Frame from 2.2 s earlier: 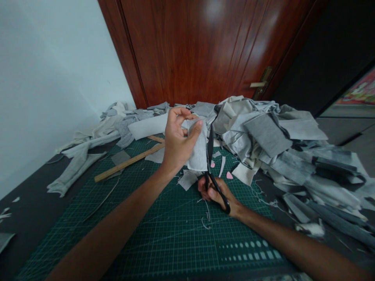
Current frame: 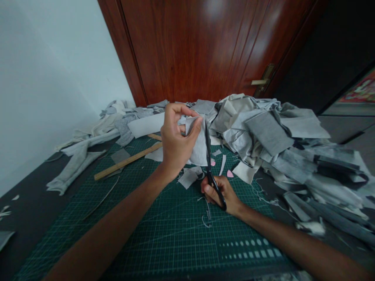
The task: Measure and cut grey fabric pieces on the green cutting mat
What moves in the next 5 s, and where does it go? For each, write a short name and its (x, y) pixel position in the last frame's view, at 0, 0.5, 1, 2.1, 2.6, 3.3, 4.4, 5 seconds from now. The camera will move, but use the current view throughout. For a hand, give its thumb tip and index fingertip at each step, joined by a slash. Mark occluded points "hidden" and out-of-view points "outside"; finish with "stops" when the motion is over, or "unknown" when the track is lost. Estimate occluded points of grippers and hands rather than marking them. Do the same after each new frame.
black tailor scissors: (210, 169) (209, 167) (214, 165) (214, 163) (212, 163) (214, 161) (210, 147) (224, 151)
light grey fabric piece: (199, 144) (198, 145) (199, 148) (201, 153) (201, 153) (202, 152) (169, 153) (169, 153)
left hand: (207, 119)/(191, 113) (207, 118)/(191, 113) (210, 122)/(196, 116) (210, 128)/(197, 123) (210, 128)/(197, 123) (214, 129)/(200, 122) (174, 142)/(182, 137) (192, 151)/(195, 149)
right hand: (202, 189)/(204, 194) (202, 186)/(205, 193) (209, 185)/(206, 190) (208, 182)/(205, 187) (206, 181)/(206, 188) (208, 177)/(206, 188) (214, 162)/(217, 160) (239, 163)/(237, 159)

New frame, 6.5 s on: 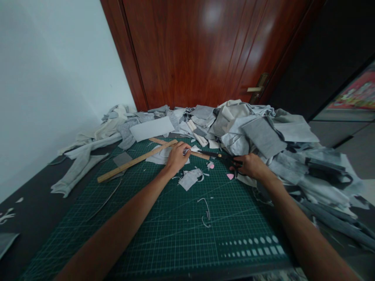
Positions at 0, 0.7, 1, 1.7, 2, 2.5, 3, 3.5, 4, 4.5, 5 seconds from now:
black tailor scissors: (221, 156) (222, 150) (216, 155) (214, 156) (214, 156) (214, 155) (213, 156) (212, 155) (212, 156) (212, 155) (216, 150)
right hand: (232, 166)/(235, 166) (230, 163)/(234, 162) (223, 167)/(229, 166) (220, 170)/(225, 168) (220, 170)/(226, 168) (219, 170)/(225, 168) (219, 170)/(225, 169) (218, 170)/(225, 171) (220, 169)/(225, 170) (219, 168)/(221, 169) (219, 165)/(226, 167)

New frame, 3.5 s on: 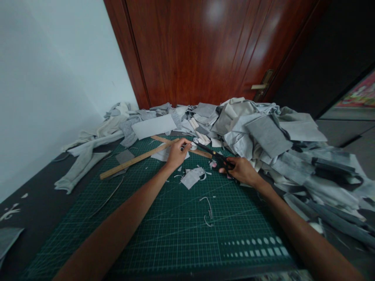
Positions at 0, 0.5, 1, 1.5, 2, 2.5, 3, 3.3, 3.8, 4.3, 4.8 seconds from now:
black tailor scissors: (214, 154) (215, 155) (215, 153) (219, 149) (221, 150) (220, 151) (221, 149) (223, 146) (220, 150) stops
small white fabric scrap: (194, 144) (193, 145) (193, 146) (194, 145) (193, 144) (197, 145) (201, 150) (199, 148) (191, 143) stops
left hand: (191, 145)/(192, 146) (191, 145)/(191, 146) (190, 144)/(191, 146) (190, 145)/(191, 146) (189, 143)/(191, 145) (194, 148)/(196, 150) (196, 149)/(198, 150) (192, 147)/(195, 147) (186, 142)/(187, 141) (189, 143)/(190, 144) (187, 142)/(187, 146)
right hand: (220, 168)/(228, 170) (222, 168)/(227, 169) (221, 167)/(224, 168) (221, 163)/(228, 166) (224, 163)/(231, 162) (227, 163)/(233, 161) (227, 162)/(232, 164) (227, 160)/(234, 162) (226, 163)/(231, 160) (224, 162)/(230, 165) (222, 164)/(229, 164)

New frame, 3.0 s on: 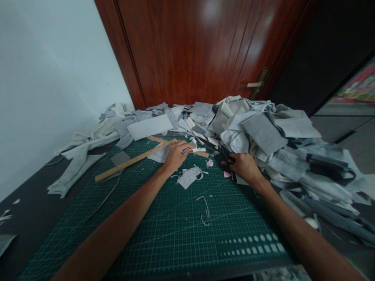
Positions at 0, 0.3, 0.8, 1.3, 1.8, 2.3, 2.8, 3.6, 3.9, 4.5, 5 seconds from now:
small white fabric scrap: (198, 149) (195, 148) (188, 143) (189, 145) (189, 144) (191, 145) (190, 148) (187, 147) (189, 147) (190, 145) (193, 145)
left hand: (192, 149)/(195, 150) (189, 146)/(191, 147) (182, 142)/(184, 141) (186, 143)/(186, 143) (184, 141)/(183, 146) (187, 143)/(188, 145) (186, 142)/(188, 144) (184, 142)/(186, 145) (186, 144)/(188, 146) (182, 138)/(184, 144) (184, 142)/(174, 148)
right hand: (224, 161)/(229, 163) (224, 159)/(231, 160) (223, 162)/(228, 159) (221, 161)/(227, 163) (219, 163)/(226, 162) (218, 166)/(225, 164) (220, 165)/(225, 164) (221, 162)/(226, 163) stops

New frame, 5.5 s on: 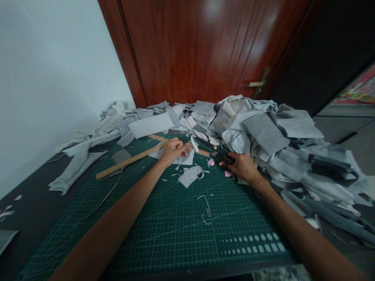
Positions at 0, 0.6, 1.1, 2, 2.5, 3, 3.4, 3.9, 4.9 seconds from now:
black tailor scissors: (216, 148) (213, 150) (215, 150) (212, 157) (203, 160) (203, 161) stops
small white fabric scrap: (195, 144) (190, 145) (184, 145) (178, 142) (178, 142) (181, 143) (182, 143) (183, 144) (185, 151)
left hand: (189, 144)/(178, 150) (193, 146)/(191, 148) (183, 143)/(178, 154) (178, 137)/(174, 148) (177, 137)/(174, 147) (183, 140)/(180, 149) (184, 140)/(181, 148) (184, 142)/(180, 150) (189, 148)/(182, 156)
right hand: (222, 161)/(228, 164) (220, 163)/(225, 164) (221, 162)/(227, 163) (225, 169)/(221, 177) (218, 164)/(211, 184) (217, 162)/(211, 183) (217, 164)/(211, 185) (216, 166)/(210, 185) (212, 169)/(210, 184)

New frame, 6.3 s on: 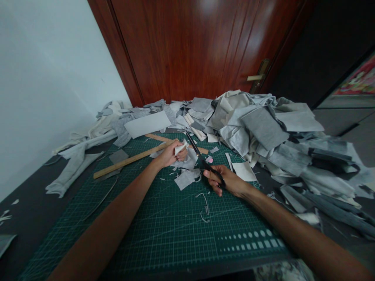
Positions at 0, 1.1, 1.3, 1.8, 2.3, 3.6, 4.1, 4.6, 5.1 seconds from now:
black tailor scissors: (202, 160) (204, 151) (208, 149) (204, 153) (204, 152) (204, 151) stops
small white fabric scrap: (180, 148) (181, 137) (182, 139) (188, 142) (189, 141) (189, 141) (187, 141) (184, 142) (185, 138)
left hand: (185, 143)/(178, 153) (185, 137)/(181, 144) (185, 139)/(182, 143) (189, 145)/(184, 146) (190, 146)/(184, 146) (189, 145)/(184, 146) (190, 144)/(185, 146) (187, 143)/(183, 146) (187, 142)/(183, 144)
right hand: (203, 173)/(212, 180) (205, 170)/(214, 163) (206, 167)/(217, 160) (206, 171)/(215, 164) (207, 170)/(214, 165) (210, 167)/(216, 165) (210, 167)/(218, 167) (212, 165)/(219, 168) (208, 168)/(217, 163)

